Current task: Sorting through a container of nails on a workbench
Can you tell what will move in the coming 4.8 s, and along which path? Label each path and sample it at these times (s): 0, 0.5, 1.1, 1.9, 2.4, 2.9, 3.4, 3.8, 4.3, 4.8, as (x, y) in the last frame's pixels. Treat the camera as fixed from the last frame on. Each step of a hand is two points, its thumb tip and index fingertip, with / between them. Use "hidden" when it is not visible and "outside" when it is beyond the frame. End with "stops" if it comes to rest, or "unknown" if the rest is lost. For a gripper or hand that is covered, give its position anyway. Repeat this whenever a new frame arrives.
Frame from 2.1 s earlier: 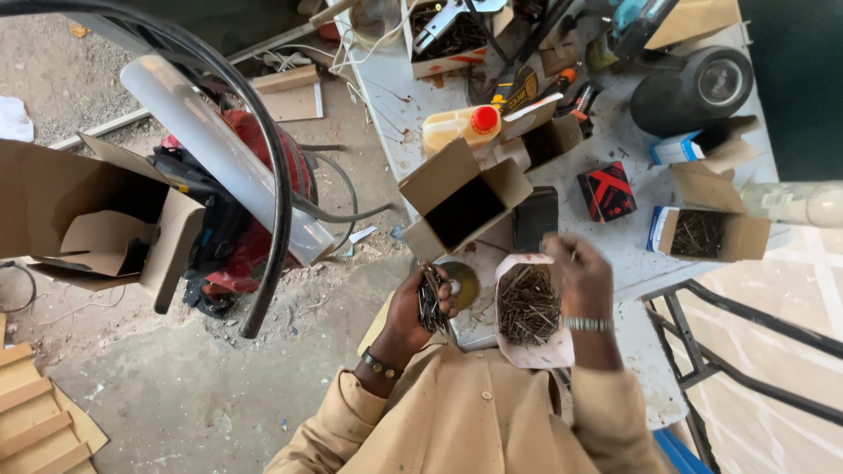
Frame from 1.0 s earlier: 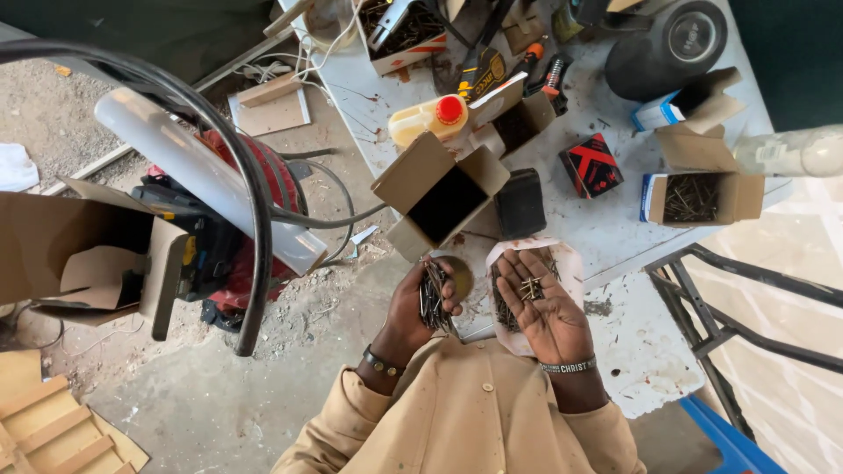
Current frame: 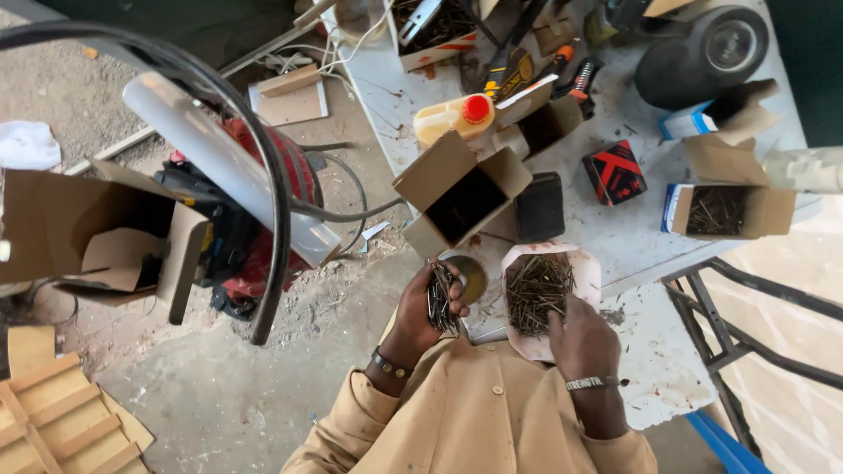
right hand: (551, 313)/(567, 298) (525, 322)/(522, 301) (536, 279)/(533, 268) (537, 279)/(536, 254) (539, 286)/(543, 269) (540, 283)/(538, 278) (529, 278)/(529, 267) (539, 278)/(539, 257) (546, 277)/(536, 255) (542, 276)/(546, 270)

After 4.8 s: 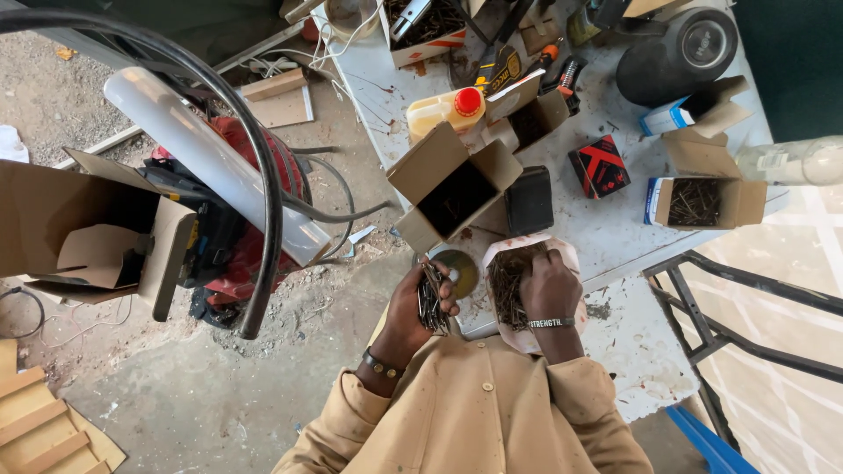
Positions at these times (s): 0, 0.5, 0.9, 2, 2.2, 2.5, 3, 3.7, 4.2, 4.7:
bunch of long nails: (431, 298) (416, 297) (413, 293) (425, 304) (436, 320) (445, 316) (431, 279) (415, 277) stops
left hand: (422, 260)/(446, 271) (408, 261)/(431, 270) (407, 256)/(429, 267) (417, 267)/(441, 277) (427, 281)/(450, 291) (439, 279)/(461, 290) (433, 243)/(452, 258) (421, 240)/(439, 257) stops
right hand: (532, 268)/(536, 263) (525, 266)/(530, 260) (507, 267)/(515, 266) (525, 268)/(519, 259) (530, 260)/(528, 254) (527, 265)/(527, 251) (527, 277)/(528, 267) (530, 266)/(524, 272) (548, 270)/(540, 271) (512, 261)/(515, 260)

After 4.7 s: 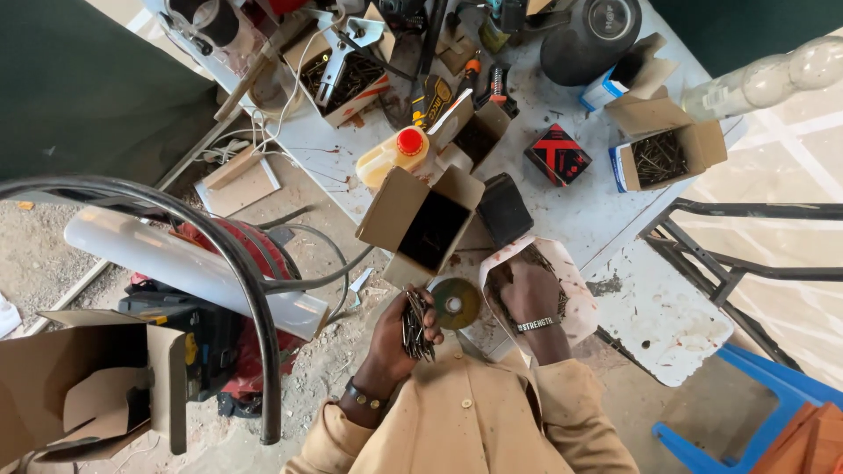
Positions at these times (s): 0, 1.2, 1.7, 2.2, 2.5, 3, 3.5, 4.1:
left hand: (408, 288)/(432, 298) (405, 290)/(429, 300) (401, 288)/(425, 297) (401, 288)/(425, 297) (405, 289)/(429, 298) (396, 287)/(420, 296) stops
right hand: (508, 275)/(511, 273) (530, 281)/(528, 274) (528, 277)/(531, 274) (523, 260)/(531, 256) (514, 261)/(525, 255) (544, 275)/(535, 268) (522, 298)/(519, 292) (572, 328)/(599, 340)

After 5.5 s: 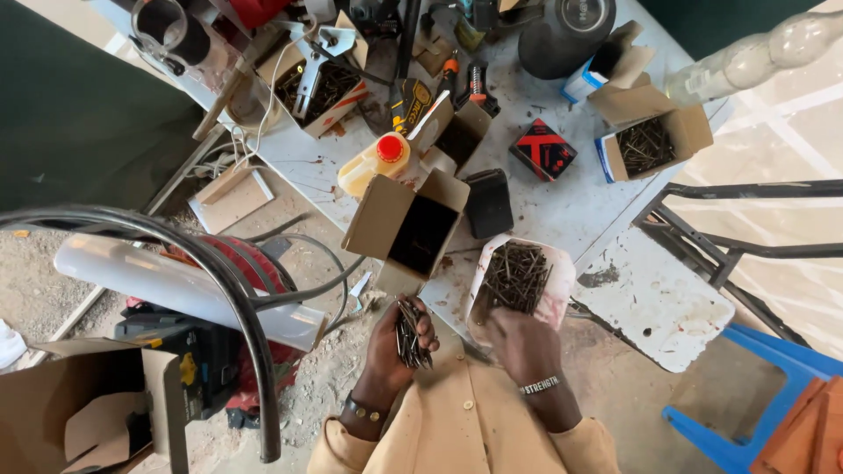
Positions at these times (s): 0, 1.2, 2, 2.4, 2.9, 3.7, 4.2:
left hand: (399, 298)/(423, 307) (398, 298)/(419, 307) (393, 299)/(416, 306) (387, 303)/(411, 310) stops
right hand: (490, 330)/(497, 333) (503, 293)/(511, 280) (509, 303)/(503, 298) (514, 283)/(521, 277) (526, 263)/(524, 261) (510, 268)/(520, 266) (525, 276)/(528, 280)

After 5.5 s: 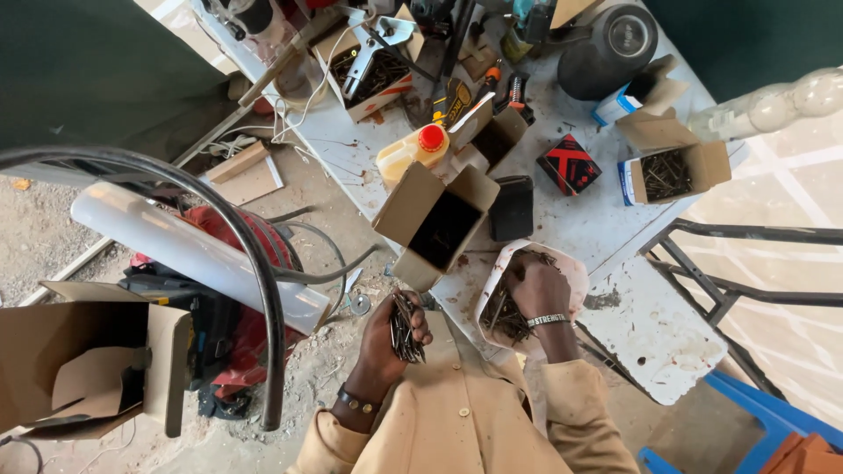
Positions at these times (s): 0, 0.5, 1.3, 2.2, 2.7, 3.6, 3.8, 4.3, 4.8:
right hand: (507, 272)/(519, 269) (535, 282)/(528, 273) (518, 281)/(518, 279) (539, 292)/(530, 294) (508, 269)/(519, 269) (538, 278)/(536, 273) (537, 282)/(528, 277) (521, 284)/(514, 271) (536, 297)/(537, 299)

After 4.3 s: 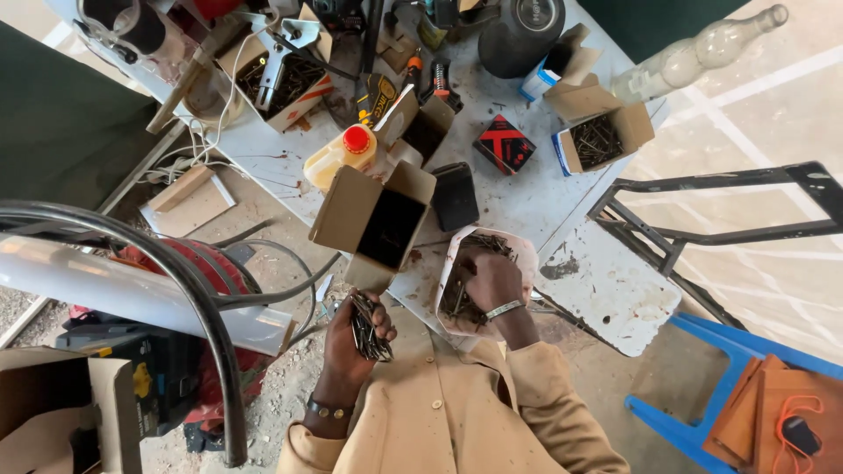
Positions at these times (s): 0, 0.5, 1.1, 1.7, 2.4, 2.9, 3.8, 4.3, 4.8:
right hand: (476, 272)/(468, 259) (492, 282)/(494, 283) (467, 260)/(482, 279) (456, 270)/(466, 262) (457, 267)/(466, 263) (474, 278)/(480, 277) (480, 262)/(477, 257) (476, 258)/(478, 252) (470, 258)/(469, 249)

